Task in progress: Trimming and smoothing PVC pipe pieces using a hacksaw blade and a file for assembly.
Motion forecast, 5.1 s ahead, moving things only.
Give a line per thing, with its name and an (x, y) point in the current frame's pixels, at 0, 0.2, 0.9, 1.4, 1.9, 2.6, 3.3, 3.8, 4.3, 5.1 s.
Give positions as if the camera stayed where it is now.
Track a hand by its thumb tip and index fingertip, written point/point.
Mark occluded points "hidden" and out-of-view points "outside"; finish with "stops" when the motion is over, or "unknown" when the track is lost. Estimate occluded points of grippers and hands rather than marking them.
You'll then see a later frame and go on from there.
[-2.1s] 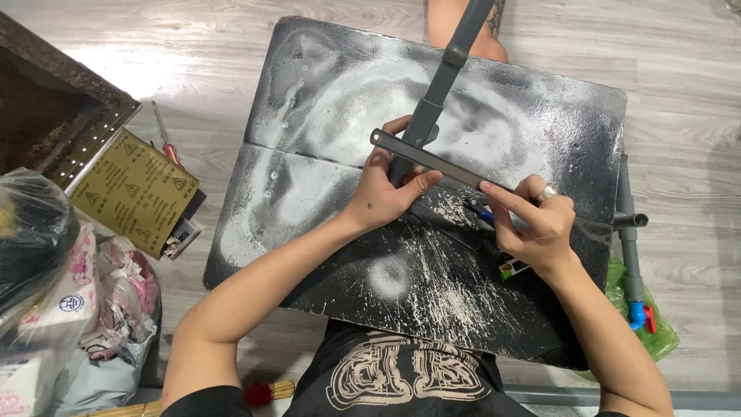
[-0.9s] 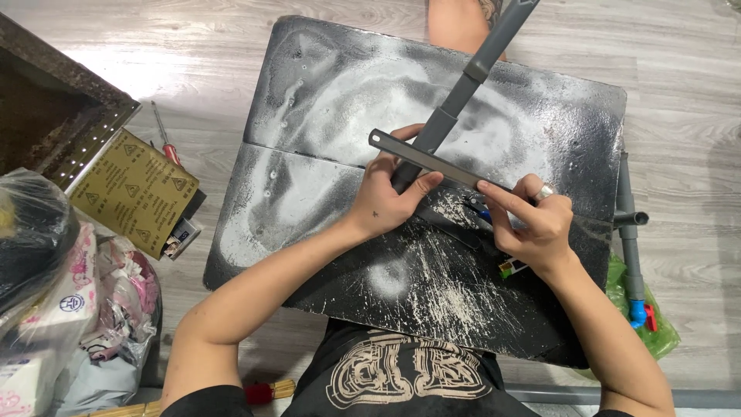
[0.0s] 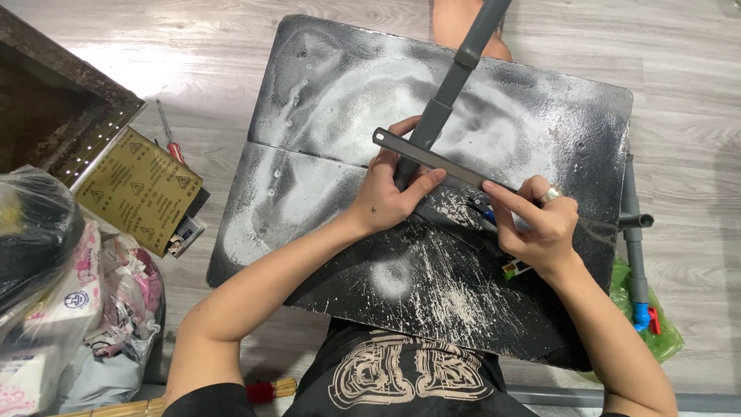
grey PVC pipe assembly with tee: (448, 93) (457, 93) (467, 99) (468, 99) (463, 98) (470, 105) (470, 106) (472, 103) (470, 99) (466, 97)
left hand: (439, 172)/(427, 122) (439, 171)/(432, 125) (448, 168)/(447, 128) (448, 168)/(443, 126) (446, 171)/(435, 124) (444, 168)/(442, 132) (443, 170)/(435, 149) (444, 170)/(439, 129) (445, 173)/(443, 127) (425, 186)/(438, 129)

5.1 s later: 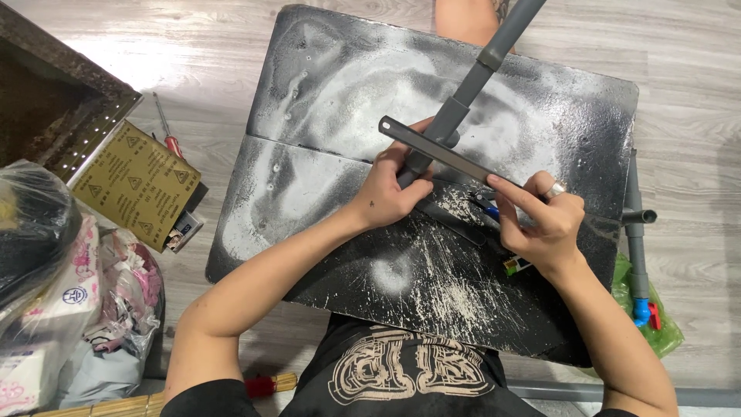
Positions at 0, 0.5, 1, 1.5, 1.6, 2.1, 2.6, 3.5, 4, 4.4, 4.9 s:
grey PVC pipe assembly with tee: (469, 89) (483, 98) (484, 102) (472, 97) (416, 71) (430, 64) (453, 77) (458, 84) (472, 97) (479, 101) (467, 90)
metal file with hanging hole: (453, 160) (451, 164) (446, 167) (459, 158) (491, 140) (490, 142) (486, 142) (566, 84) (463, 156) (464, 160) (513, 128)
left hand: (426, 181)/(439, 123) (429, 181)/(446, 124) (429, 188)/(447, 131) (427, 183)/(442, 137) (406, 158)/(410, 107) (411, 157)/(416, 102) (418, 171)/(426, 114) (423, 174)/(433, 118) (428, 183)/(436, 147) (432, 178)/(447, 121) (424, 177)/(434, 121)
right hand: (508, 191)/(488, 180) (505, 194)/(490, 186) (504, 195)/(486, 189) (514, 191)/(493, 177) (540, 177)/(532, 162) (533, 177)/(526, 165) (527, 176)/(522, 159) (579, 151)/(583, 132) (515, 185)/(497, 173) (518, 184)/(501, 174) (555, 172)/(554, 156)

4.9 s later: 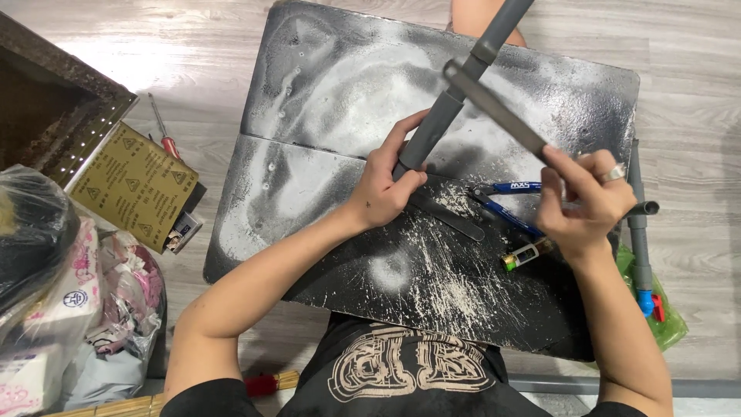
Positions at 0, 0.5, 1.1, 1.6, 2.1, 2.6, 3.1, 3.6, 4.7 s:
grey PVC pipe assembly with tee: (462, 83) (464, 84) (459, 81) (450, 76) (450, 74) (458, 76) (464, 77) (455, 67) (458, 72)
metal file with hanging hole: (511, 120) (475, 142) (494, 130) (503, 122) (505, 125) (477, 154) (470, 150) (504, 118) (499, 125)
left hand: (421, 172)/(430, 116) (422, 173)/(423, 134) (416, 170)/(426, 111) (413, 162)/(418, 106) (406, 161)/(414, 103) (410, 165)/(408, 107) (415, 164)/(408, 127) (414, 163)/(407, 130) (407, 159)/(399, 132)
right hand: (554, 164)/(552, 148) (527, 175)/(520, 159) (540, 167)/(532, 151) (546, 167)/(544, 148) (549, 166)/(546, 148) (531, 178)/(516, 165) (521, 173)/(511, 162) (547, 162)/(543, 145) (546, 164)/(538, 147)

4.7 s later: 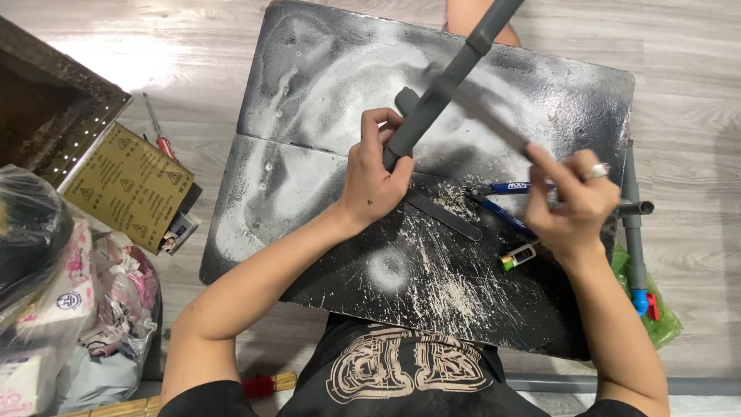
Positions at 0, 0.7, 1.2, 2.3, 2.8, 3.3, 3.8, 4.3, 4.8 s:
grey PVC pipe assembly with tee: (456, 72) (458, 72) (467, 79) (466, 85) (471, 90) (442, 125) (415, 164) (407, 155) (408, 153)
metal file with hanging hole: (497, 125) (486, 127) (556, 97) (601, 69) (574, 81) (564, 83) (494, 111) (455, 144) (451, 147)
left hand: (405, 159)/(397, 132) (406, 158)/(395, 131) (404, 157)/(401, 126) (388, 144)/(426, 106) (400, 132)/(435, 111) (392, 164)/(420, 127) (423, 177)/(414, 153) (416, 162)/(404, 151) (415, 159)/(400, 151)
right hand: (543, 164)/(536, 146) (532, 165)/(527, 148) (575, 150)/(583, 125) (613, 137)/(619, 112) (599, 141)/(598, 119) (583, 140)/(585, 115) (534, 159)/(521, 135) (499, 182)/(477, 160) (498, 188)/(472, 164)

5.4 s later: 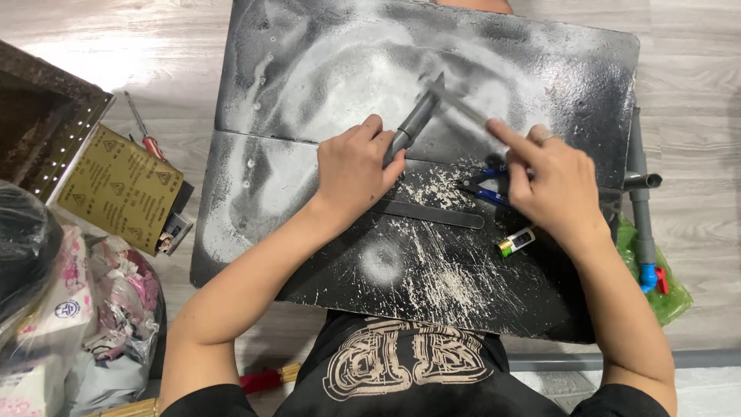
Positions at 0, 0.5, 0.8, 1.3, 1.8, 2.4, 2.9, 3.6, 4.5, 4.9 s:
metal file with hanging hole: (468, 111) (444, 132) (444, 133) (480, 100) (452, 127) (479, 104) (447, 133) (447, 129) (483, 98) (483, 100)
right hand: (515, 159)/(491, 131) (504, 169)/(472, 145) (504, 168)/(473, 147) (525, 148)/(504, 120) (511, 164)/(481, 142) (535, 152)/(502, 117) (505, 166)/(477, 148) (503, 166)/(478, 145) (524, 145)/(508, 120) (523, 149)/(506, 125)

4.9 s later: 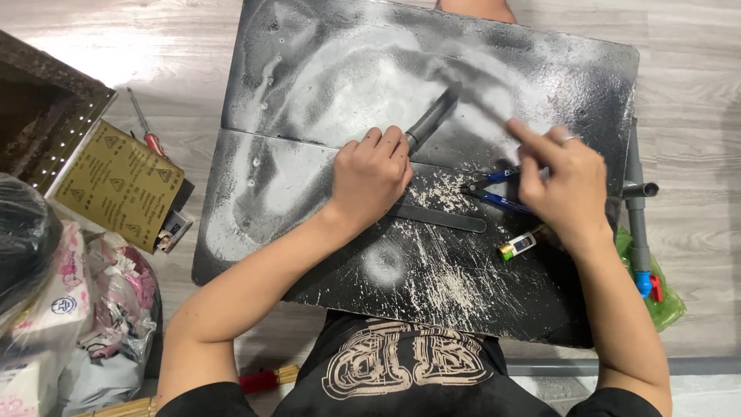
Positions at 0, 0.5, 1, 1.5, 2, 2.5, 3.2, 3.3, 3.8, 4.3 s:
metal file with hanging hole: (486, 107) (453, 137) (493, 106) (452, 135) (497, 99) (517, 92) (511, 93) (491, 108) (463, 136) (503, 102)
left hand: (401, 157)/(400, 144) (401, 157)/(400, 144) (401, 157)/(398, 144) (403, 155)/(397, 142) (402, 150)/(398, 144) (406, 159)/(411, 142) (406, 165)/(415, 158) (409, 167)/(417, 163) (414, 175)/(427, 167) (427, 190)/(430, 177)
right hand: (524, 154)/(508, 131) (502, 170)/(486, 153) (526, 146)/(518, 125) (500, 171)/(485, 152) (537, 147)/(518, 119) (557, 136)/(539, 114) (542, 137)/(533, 114) (532, 150)/(513, 123) (512, 164)/(492, 145) (539, 141)/(528, 118)

